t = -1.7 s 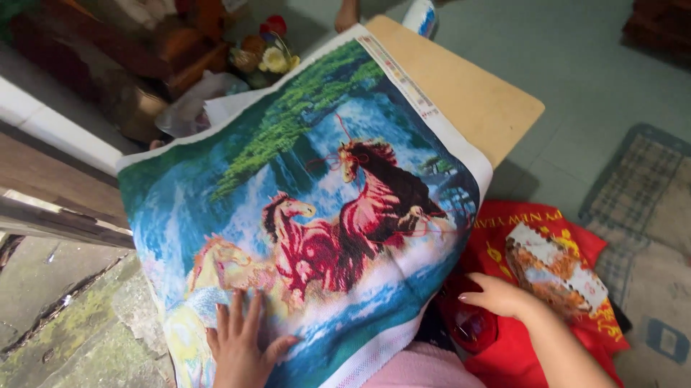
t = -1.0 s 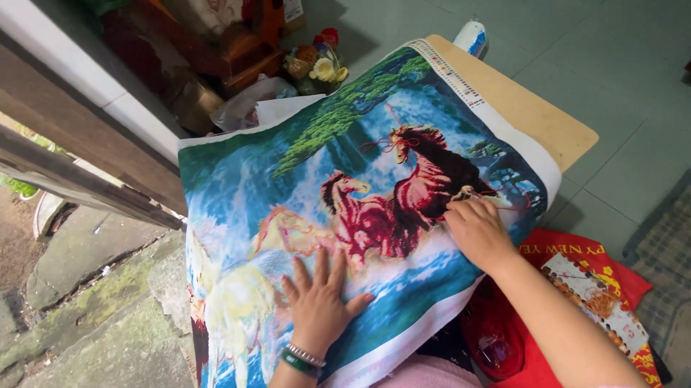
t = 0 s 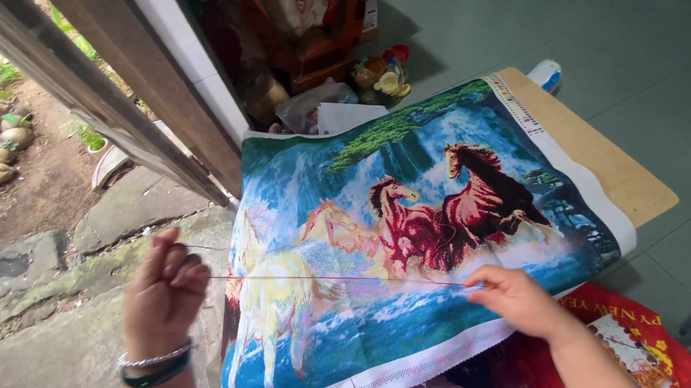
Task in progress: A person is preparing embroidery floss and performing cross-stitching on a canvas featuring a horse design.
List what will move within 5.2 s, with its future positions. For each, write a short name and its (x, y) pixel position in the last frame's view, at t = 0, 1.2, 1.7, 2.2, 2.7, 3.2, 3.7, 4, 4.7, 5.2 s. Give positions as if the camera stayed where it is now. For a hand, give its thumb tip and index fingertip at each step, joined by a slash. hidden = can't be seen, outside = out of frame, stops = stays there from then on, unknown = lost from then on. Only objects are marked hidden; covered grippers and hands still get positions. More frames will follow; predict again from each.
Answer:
cross-stitch canvas with horse design: (394, 221) (394, 221) (380, 189) (382, 162) (422, 166) (440, 122) (414, 143) (415, 142) (413, 146) (414, 154)
long red embroidery floss: (329, 278) (354, 271) stops
left hand: (157, 239)/(172, 234) (301, 267)/(284, 237) (328, 253)/(306, 221) (387, 272)/(375, 248) (404, 274)/(401, 267) (418, 183)/(424, 163) (422, 160)/(417, 146) stops
right hand: (472, 301)/(463, 292) (427, 206)/(428, 182) (421, 203)/(424, 176) (426, 212)/(426, 181) (431, 212)/(432, 179) (439, 197)/(441, 193) (466, 80)/(463, 79) (459, 84)/(457, 86) (447, 84)/(450, 84) (462, 80)/(462, 86)

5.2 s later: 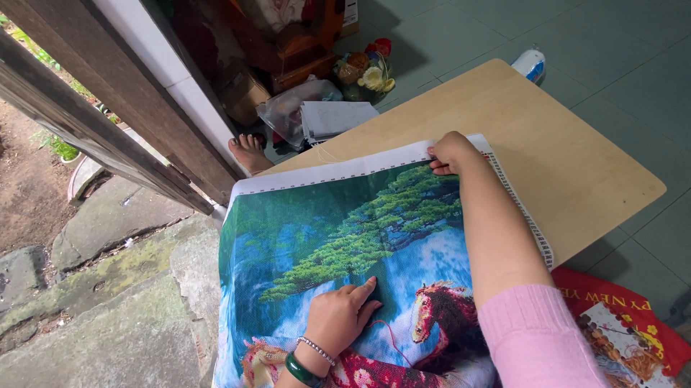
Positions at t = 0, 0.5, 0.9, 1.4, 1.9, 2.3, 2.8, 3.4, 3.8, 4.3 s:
cross-stitch canvas with horse design: (365, 287) (364, 286) (365, 286) (364, 286) (362, 286) (370, 293) (366, 328) outside stops
left hand: (376, 302)/(372, 278) (375, 301)/(372, 277) (375, 302)/(371, 277) (375, 300)/(371, 276) (375, 299)/(371, 276) (378, 289)/(373, 263) (353, 380)/(341, 330) outside outside outside
right hand: (432, 148)/(432, 154) (431, 156)/(423, 155) (431, 156)/(429, 152) (430, 157)/(428, 153) (457, 154)/(453, 152) (465, 265)/(466, 264) (449, 264)/(453, 253) (358, 340)/(355, 323) outside outside

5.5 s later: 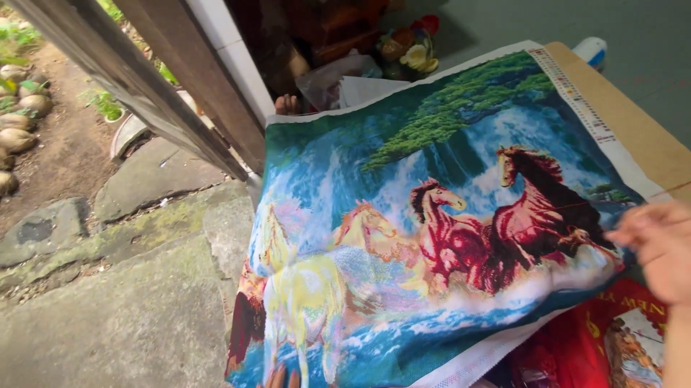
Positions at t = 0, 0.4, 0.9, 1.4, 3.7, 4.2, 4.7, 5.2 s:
cross-stitch canvas with horse design: (426, 216) (438, 223) (506, 230) (435, 213) (447, 219) (468, 213) (509, 213) (509, 213)
long red embroidery floss: (561, 221) (576, 231) (518, 305) hidden (630, 248) (641, 218) (529, 176) (483, 191)
left hand: outside/(307, 365) (197, 330)/(209, 277) (296, 133)/(332, 39) (175, 337)/(198, 336) unknown
right hand: (621, 238)/(619, 231) (524, 251)/(518, 249) (439, 344)/(446, 347) (466, 327)/(464, 325) (604, 205)/(600, 203) (564, 196)/(560, 197) (530, 179)/(526, 180) (523, 216)/(521, 215)

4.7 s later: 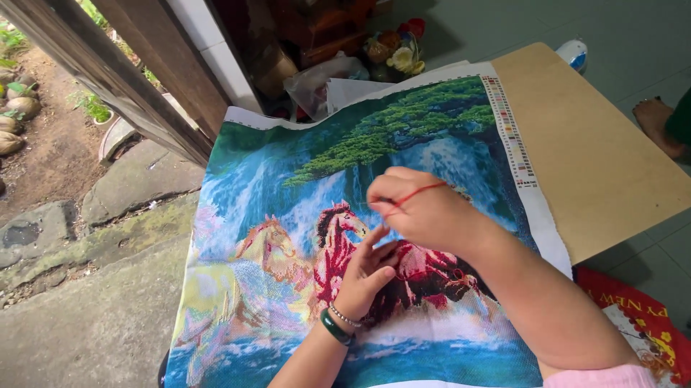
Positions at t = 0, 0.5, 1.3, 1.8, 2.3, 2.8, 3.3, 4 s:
long red embroidery floss: (402, 200) (371, 213) (374, 214) (410, 278) (497, 244) (391, 262) (306, 320) (310, 317)
left hand: (394, 272)/(387, 231) (296, 234)/(314, 231) (288, 250)/(355, 223) (175, 200)/(194, 180) (188, 290)/(171, 310) (389, 293)/(378, 279) (397, 310)/(401, 281) (390, 307)/(390, 265)
right hand: (384, 206)/(380, 208) (418, 237)/(418, 236) (425, 215)/(417, 212) (450, 256)/(439, 257) (576, 222)/(563, 210) (438, 223)/(431, 209) (404, 200)/(400, 189) (401, 290)/(388, 289)

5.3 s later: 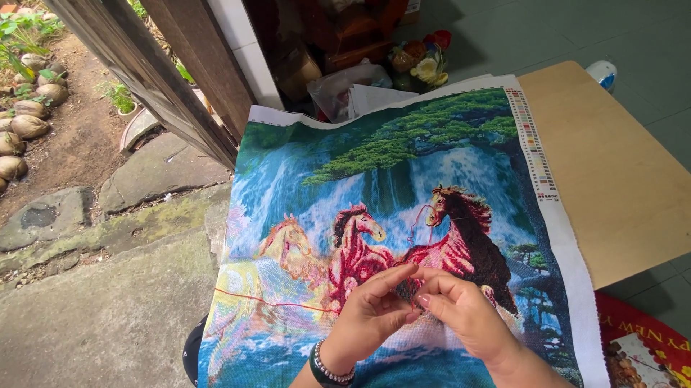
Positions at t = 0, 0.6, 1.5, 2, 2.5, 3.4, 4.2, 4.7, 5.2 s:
left hand: (414, 320)/(414, 266) (418, 324)/(420, 275) (414, 326)/(418, 273) (410, 327)/(413, 265) (409, 320)/(412, 267) (404, 307)/(406, 266) (396, 306)/(397, 261) (407, 307)/(400, 261) (406, 307)/(400, 262)
right hand: (423, 301)/(412, 294) (421, 309)/(418, 314) (420, 313)/(417, 316) (418, 311)/(409, 302) (419, 312)/(416, 314) (413, 316)/(415, 318) (408, 315)/(408, 318) (405, 319)/(412, 321) (406, 318)/(413, 321)

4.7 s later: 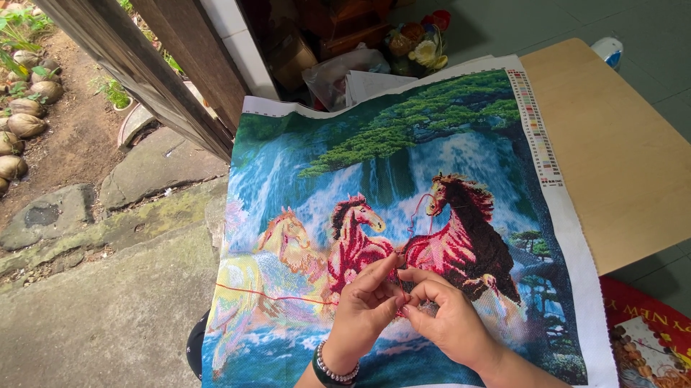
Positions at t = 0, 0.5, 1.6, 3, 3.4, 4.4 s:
left hand: (405, 302)/(398, 256) (404, 302)/(398, 256) (405, 303)/(393, 253) (399, 296)/(379, 251) stops
right hand: (404, 314)/(412, 316) (405, 313)/(413, 316) (412, 307)/(410, 306) (408, 304)/(407, 304) stops

